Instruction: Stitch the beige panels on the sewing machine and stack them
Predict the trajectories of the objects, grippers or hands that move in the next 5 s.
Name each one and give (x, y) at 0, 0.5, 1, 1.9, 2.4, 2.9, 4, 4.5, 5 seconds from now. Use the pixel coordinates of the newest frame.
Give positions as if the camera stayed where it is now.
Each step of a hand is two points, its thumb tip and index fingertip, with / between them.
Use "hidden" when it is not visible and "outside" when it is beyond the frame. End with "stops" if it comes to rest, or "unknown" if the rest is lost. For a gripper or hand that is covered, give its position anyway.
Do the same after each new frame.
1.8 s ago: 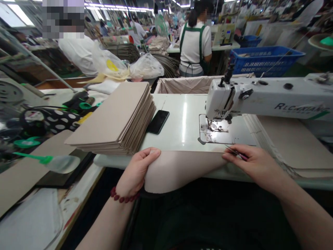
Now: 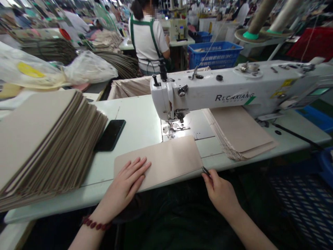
beige fabric panel: (160, 163) (161, 164) (160, 169) outside outside (8, 149) stops
beige fabric panel: (240, 128) (240, 128) (240, 128) (240, 128) (240, 128) hidden (157, 175) (159, 173) (159, 169)
thread snips: (207, 172) (217, 170) (206, 179) hidden hidden hidden (175, 146) stops
left hand: (144, 179)/(150, 163) (143, 168)/(147, 155) (153, 166)/(146, 154) outside outside (62, 158)/(61, 134) (160, 154)/(160, 139) stops
right hand: (206, 176)/(207, 179) (212, 174)/(212, 175) (206, 179)/(200, 165) unknown

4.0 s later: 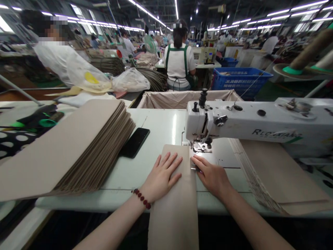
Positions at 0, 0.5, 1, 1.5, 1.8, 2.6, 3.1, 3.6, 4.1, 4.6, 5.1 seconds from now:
beige fabric panel: (174, 198) (177, 196) (177, 192) (176, 180) (175, 170) (178, 150) (176, 140) (176, 130) stops
left hand: (180, 174)/(183, 158) (181, 175)/(185, 160) (180, 174)/(184, 159) (180, 174)/(184, 160) (180, 174)/(184, 161) (180, 174)/(184, 161) (181, 175)/(185, 159) (184, 165)/(187, 149) (184, 160)/(186, 145) (184, 158)/(187, 146) (183, 157)/(187, 147)

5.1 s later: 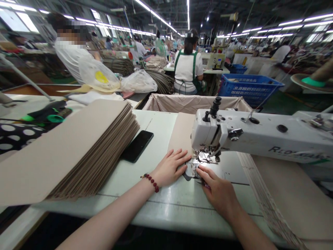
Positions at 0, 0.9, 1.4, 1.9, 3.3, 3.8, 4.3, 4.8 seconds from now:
beige fabric panel: (182, 135) (160, 169) (168, 201) (169, 204) (166, 211) (71, 127) (75, 140) (69, 144)
beige fabric panel: (296, 196) (296, 196) (296, 196) (296, 196) (296, 196) (296, 196) (296, 196) (303, 196)
thread snips: (203, 182) (206, 186) outside outside (226, 245) outside (308, 245) (329, 246)
left hand: (187, 168)/(192, 157) (161, 172)/(163, 160) (160, 202)/(177, 193) (192, 226)/(202, 211) (172, 205)/(165, 192) (41, 111)/(37, 123) (79, 122)/(57, 114) (129, 172)/(130, 135)
right hand: (207, 183)/(197, 169) (211, 192)/(201, 178) outside outside (226, 247)/(221, 218) outside/(277, 242) outside/(285, 230) outside/(310, 219)

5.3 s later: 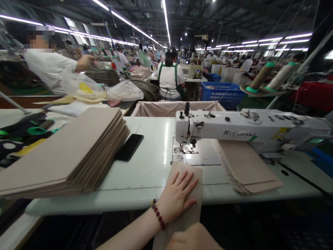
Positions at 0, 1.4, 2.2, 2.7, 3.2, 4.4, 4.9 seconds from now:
beige fabric panel: (180, 205) (168, 188) (169, 187) (167, 181) (167, 169) (167, 144) (167, 136)
left hand: (196, 202)/(199, 179) (176, 171)/(178, 156) (174, 170)/(177, 156) (172, 167)/(177, 156) (172, 167)/(177, 156) (173, 167)/(176, 156) (175, 164)/(177, 151)
right hand: outside (189, 165)/(181, 154) stops

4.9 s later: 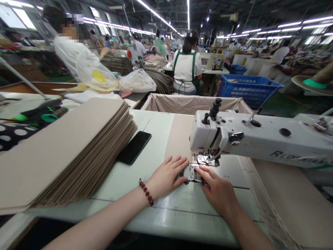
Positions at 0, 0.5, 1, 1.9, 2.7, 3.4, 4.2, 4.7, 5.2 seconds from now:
beige fabric panel: (180, 139) (180, 136) (180, 136) (154, 176) (166, 208) (171, 215) (86, 150) (68, 138) (69, 142)
beige fabric panel: (297, 201) (297, 201) (297, 201) (297, 201) (297, 201) (297, 201) (297, 201) (297, 201) (256, 222)
thread snips: (202, 182) (202, 182) (202, 182) (204, 184) outside outside outside hidden hidden
left hand: (188, 179)/(192, 162) (188, 176)/(191, 158) (187, 175)/(191, 160) (150, 183)/(161, 169) (226, 248)/(231, 242) outside (27, 153)/(24, 158) (53, 120)/(37, 129) (87, 156)/(87, 128)
right hand: (206, 182)/(196, 168) (206, 182)/(196, 168) (206, 182)/(197, 169) (211, 190)/(202, 175) outside outside outside unknown

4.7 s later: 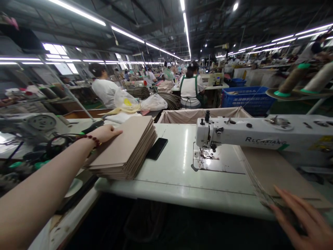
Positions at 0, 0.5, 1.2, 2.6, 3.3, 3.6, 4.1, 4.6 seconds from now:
beige fabric panel: (278, 174) (245, 187) (196, 206) (191, 188) (191, 183) (189, 177) (189, 164) (189, 155)
thread snips: hidden hidden (200, 203) (206, 173) stops
left hand: (126, 128)/(115, 134) (139, 147)/(137, 133) (197, 200)/(201, 179) (191, 172)/(194, 159) (191, 169)/(194, 158) unknown

